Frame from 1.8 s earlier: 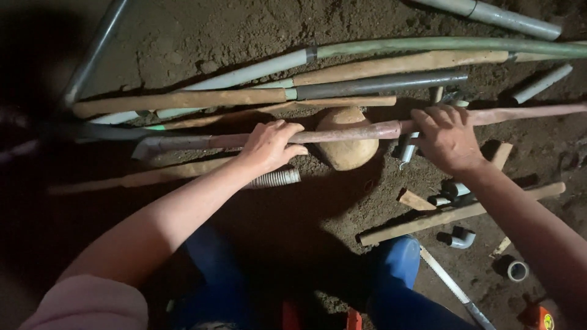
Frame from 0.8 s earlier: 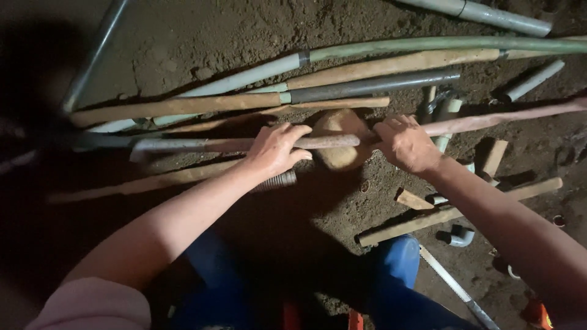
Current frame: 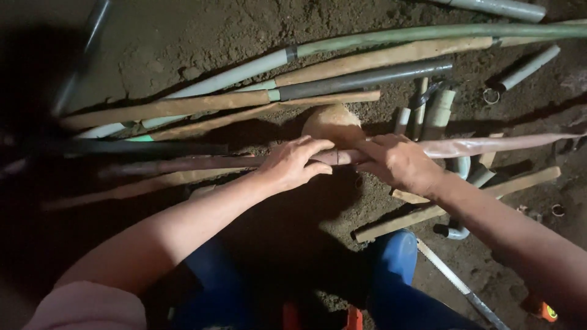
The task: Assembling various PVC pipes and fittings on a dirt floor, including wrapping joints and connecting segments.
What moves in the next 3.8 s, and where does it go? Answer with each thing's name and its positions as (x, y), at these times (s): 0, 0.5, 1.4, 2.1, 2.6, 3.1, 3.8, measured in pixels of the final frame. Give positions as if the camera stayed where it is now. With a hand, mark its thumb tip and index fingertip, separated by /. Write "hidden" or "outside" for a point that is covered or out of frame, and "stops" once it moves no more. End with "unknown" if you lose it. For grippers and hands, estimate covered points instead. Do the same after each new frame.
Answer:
pinkish-brown pipe with gray elbow: (243, 162) (235, 161) (232, 161) (217, 178) (242, 151) (244, 147) (239, 147)
long pink hose with green end: (463, 147) (453, 135) (455, 142) (440, 139) (454, 110) (459, 102) (459, 102)
straight brown pipe: (454, 204) (454, 204) (454, 204) (454, 204) (454, 204) (461, 201) (472, 166)
left hand: (329, 169)/(330, 146) (329, 164)/(324, 148) (312, 170)/(312, 149) (311, 179)/(310, 154) (341, 152)/(339, 128) (326, 157)/(334, 123) (229, 269)/(241, 234)
right hand: (361, 169)/(355, 145) (353, 162)/(355, 139) (351, 167)/(350, 144) (561, 122)/(550, 120) (554, 92)/(549, 96) (459, 197)/(468, 180) (483, 186)/(511, 165)

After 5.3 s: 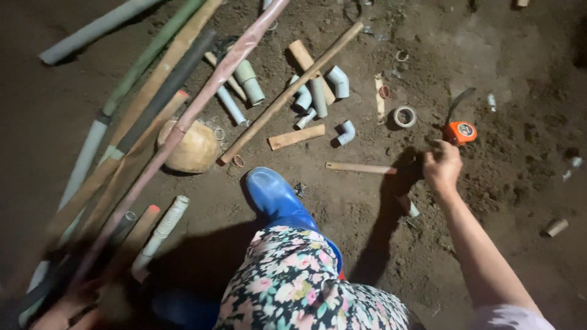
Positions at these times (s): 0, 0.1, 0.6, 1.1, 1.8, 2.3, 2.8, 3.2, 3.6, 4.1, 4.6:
pinkish-brown pipe with gray elbow: (119, 213) (119, 213) (119, 213) (115, 219) (141, 213) (139, 219) (125, 226) (128, 224) (153, 219) (134, 240) (122, 252)
long pink hose with green end: (240, 50) (240, 50) (240, 50) (240, 50) (241, 68) (241, 84) (233, 90) (227, 88) (229, 85) (232, 73) (225, 73)
roll of tape: (405, 116) (405, 116) (363, 102) (207, 154) (218, 186) stops
left hand: outside/(79, 305) (93, 327)/(91, 301) (126, 271)/(130, 261) (148, 198)/(147, 179) (179, 172)/(169, 159) (176, 182)/(162, 169) (123, 219)/(120, 207) (146, 219)/(125, 200) (150, 219)/(141, 204) (133, 233)/(123, 219) (121, 244)/(109, 230)
right hand: (430, 148)/(433, 142) (411, 141)/(415, 127) (348, 108)/(354, 105) (213, 167)/(216, 157) (205, 136)/(190, 121) (206, 148)/(188, 133) (233, 189)/(223, 183) (207, 138)/(173, 131) (201, 132)/(191, 130) (207, 120)/(203, 116) (206, 118)/(200, 117)

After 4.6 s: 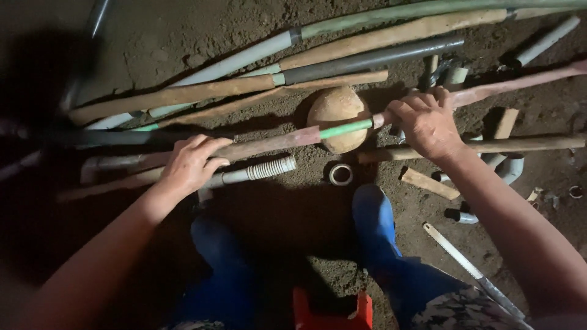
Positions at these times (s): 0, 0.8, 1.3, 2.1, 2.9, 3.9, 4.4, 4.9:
pinkish-brown pipe with gray elbow: (202, 157) (129, 157) (139, 144) (284, 156) (262, 166) (252, 177) (203, 195) (163, 207)
left hand: (229, 161)/(229, 141) (147, 161)/(147, 141) (142, 152)/(133, 128) (308, 161)/(304, 145) (310, 163)/(307, 149) (324, 171)/(316, 160) (289, 183)/(292, 163) (242, 188)/(239, 172)
right hand: (396, 114)/(391, 108) (397, 124)/(394, 96) (368, 122)/(368, 95) (308, 155)/(307, 146) (318, 157)/(325, 145) (327, 171)/(334, 161) (431, 158)/(441, 144) (471, 154)/(462, 144)

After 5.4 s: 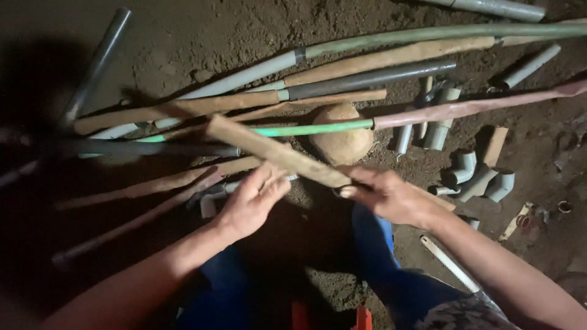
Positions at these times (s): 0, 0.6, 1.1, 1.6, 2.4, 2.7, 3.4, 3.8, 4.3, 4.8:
straight brown pipe: (330, 176) (250, 120) (292, 115) (365, 109) hidden hidden hidden hidden hidden (372, 310)
left hand: (288, 188)/(286, 153) (269, 148)/(269, 136) (326, 177)/(310, 168) (328, 181)/(315, 154) (365, 147)/(331, 117) outside/(314, 127) (408, 256)/(354, 227) (395, 244)/(361, 224) (367, 179)/(354, 142) (363, 172)/(343, 150)
right hand: (347, 198)/(334, 179) (320, 194)/(320, 165) (307, 204)/(311, 185) (327, 177)/(322, 133) (306, 94)/(337, 70) (293, 270)/(315, 155) (340, 311)/(362, 137) (305, 324)/(355, 248) (333, 266)/(385, 164) (291, 254)/(341, 203)

